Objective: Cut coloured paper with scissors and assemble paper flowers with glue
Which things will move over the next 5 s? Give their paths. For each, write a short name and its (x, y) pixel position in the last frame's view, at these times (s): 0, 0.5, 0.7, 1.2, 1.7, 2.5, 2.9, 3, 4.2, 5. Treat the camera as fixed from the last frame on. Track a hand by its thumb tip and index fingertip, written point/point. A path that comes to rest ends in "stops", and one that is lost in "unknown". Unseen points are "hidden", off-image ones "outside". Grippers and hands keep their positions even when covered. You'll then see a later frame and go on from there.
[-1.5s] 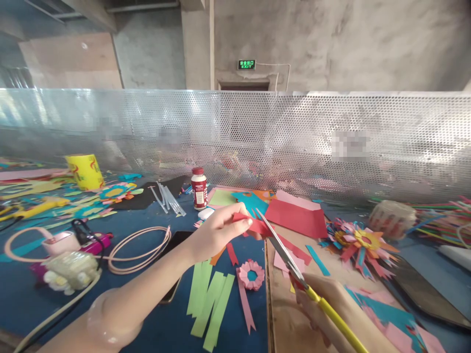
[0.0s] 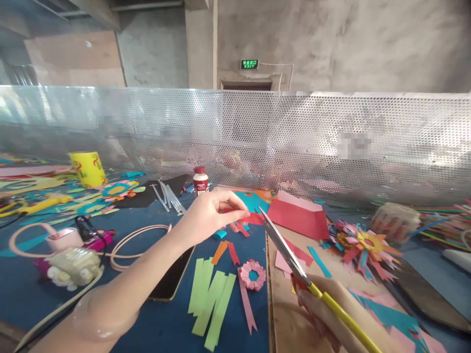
yellow and red handled scissors: (303, 278) (302, 281) (303, 281) (302, 281) (302, 283) (309, 270) (325, 269) (321, 275) (302, 250) (335, 267)
red paper strip: (252, 219) (253, 223) (253, 223) (253, 224) (252, 226) (248, 215) (280, 261) (280, 264) (240, 250) (240, 250)
left hand: (249, 215)/(245, 214) (252, 218)/(249, 220) (254, 220)/(250, 222) (254, 221)/(250, 222) (254, 221)/(251, 223) (246, 213)/(240, 213) (282, 256)/(278, 255) (283, 261)/(277, 260) (315, 299)/(314, 288) (333, 298)/(315, 298)
right hand: (293, 292)/(316, 316) (294, 293)/(313, 319) (295, 294)/(314, 320) (301, 299)/(309, 322) (297, 296)/(308, 322) (297, 274)/(297, 289) (297, 267)/(299, 266) (293, 270)/(301, 275) (305, 270)/(299, 246) (317, 279)/(318, 247)

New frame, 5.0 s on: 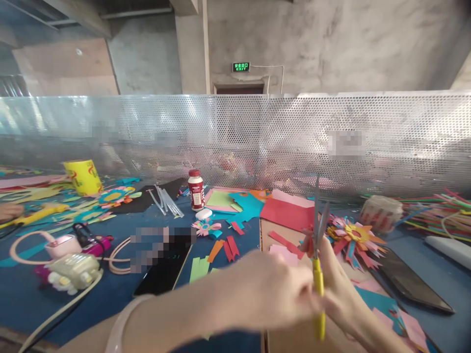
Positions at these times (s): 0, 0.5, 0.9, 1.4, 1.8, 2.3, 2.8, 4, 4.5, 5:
yellow and red handled scissors: (316, 255) (315, 249) (314, 246) (307, 253) (299, 258) (298, 261) (301, 270) (298, 281) stops
red paper strip: (237, 228) (237, 228) (242, 230) (247, 225) (248, 206) (256, 205) (277, 201) (283, 209) stops
left hand: (310, 281)/(298, 284) (237, 231)/(243, 229) (238, 230)/(244, 228) (247, 223)/(252, 223) (248, 207)/(249, 200) (258, 205)/(257, 205) (274, 208)/(270, 213) (281, 221)/(273, 228) stops

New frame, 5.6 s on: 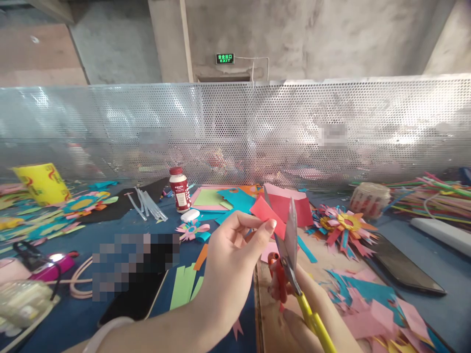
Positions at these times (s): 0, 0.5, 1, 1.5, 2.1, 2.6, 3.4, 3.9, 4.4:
yellow and red handled scissors: (297, 287) (295, 288) (295, 288) (294, 285) (290, 288) (292, 285) (293, 274) (293, 271) (292, 276)
red paper strip: (268, 216) (269, 216) (268, 215) (267, 214) (258, 208) (218, 165) (235, 193) (239, 197) (244, 205)
left hand: (271, 222)/(263, 233) (273, 225)/(265, 233) (273, 224)/(266, 234) (274, 225)/(269, 235) (265, 213)/(263, 218) (226, 169)/(224, 168) (246, 197)/(243, 175) (253, 202)/(243, 179) (262, 209)/(253, 188)
right hand: (277, 296)/(269, 274) (275, 304)/(269, 288) (276, 304)/(275, 291) (277, 303)/(278, 291) (269, 300)/(268, 288) (275, 289)/(268, 273) (280, 293)/(273, 283) (288, 303)/(278, 285) (287, 302)/(278, 291)

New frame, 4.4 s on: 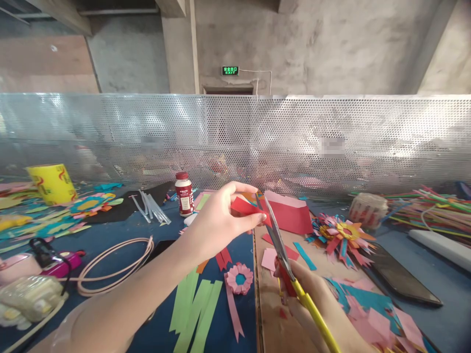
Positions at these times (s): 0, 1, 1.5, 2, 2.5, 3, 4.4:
yellow and red handled scissors: (292, 278) (293, 279) (293, 279) (293, 279) (306, 273) (327, 270) (301, 268)
red paper strip: (249, 210) (250, 211) (250, 212) (249, 212) (246, 209) (272, 247) (227, 224)
left hand: (267, 214)/(257, 194) (269, 219)/(259, 198) (269, 220)/(258, 195) (268, 220)/(258, 195) (262, 215)/(254, 193) (281, 254)/(277, 233) (235, 231)/(236, 223)
right hand: (288, 303)/(279, 293) (290, 306)/(282, 293) (288, 303)/(287, 297) (288, 301)/(293, 298) (284, 276)/(282, 272) (294, 261)/(298, 265) (287, 266)/(296, 271)

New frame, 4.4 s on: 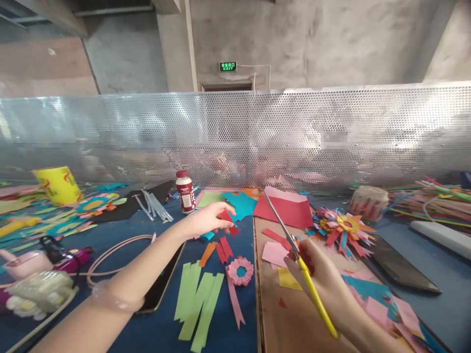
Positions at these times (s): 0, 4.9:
red paper strip: (227, 219) (242, 208)
left hand: (235, 225)/(236, 218) (252, 212)/(254, 208)

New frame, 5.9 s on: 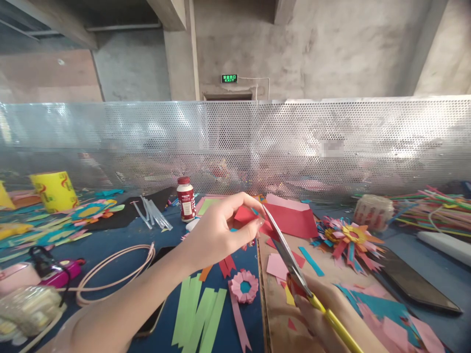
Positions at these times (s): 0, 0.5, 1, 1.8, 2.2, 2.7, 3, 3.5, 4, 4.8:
yellow and red handled scissors: (306, 291) (306, 293) (297, 266) (303, 273) stops
red paper strip: (250, 218) (241, 202) (240, 209) (265, 291) (268, 289) (268, 284) (271, 292) (270, 294) (252, 261) (225, 243)
left hand: (261, 223)/(262, 219) (244, 201)/(247, 193) (250, 212)/(249, 211) (271, 291)/(277, 298) (266, 283)/(273, 288) (263, 278)/(268, 282) (265, 284)/(272, 290) (268, 287)/(274, 292) (253, 257)/(253, 245) (231, 249)/(231, 220)
right hand: (289, 300)/(283, 289) (290, 289)/(286, 279) (298, 276)/(299, 262) (277, 309)/(282, 327) (282, 299)/(285, 318) (288, 293)/(288, 307) (284, 305)/(287, 321) (283, 313)/(292, 325) (292, 306)/(291, 317) (226, 242)/(231, 248)

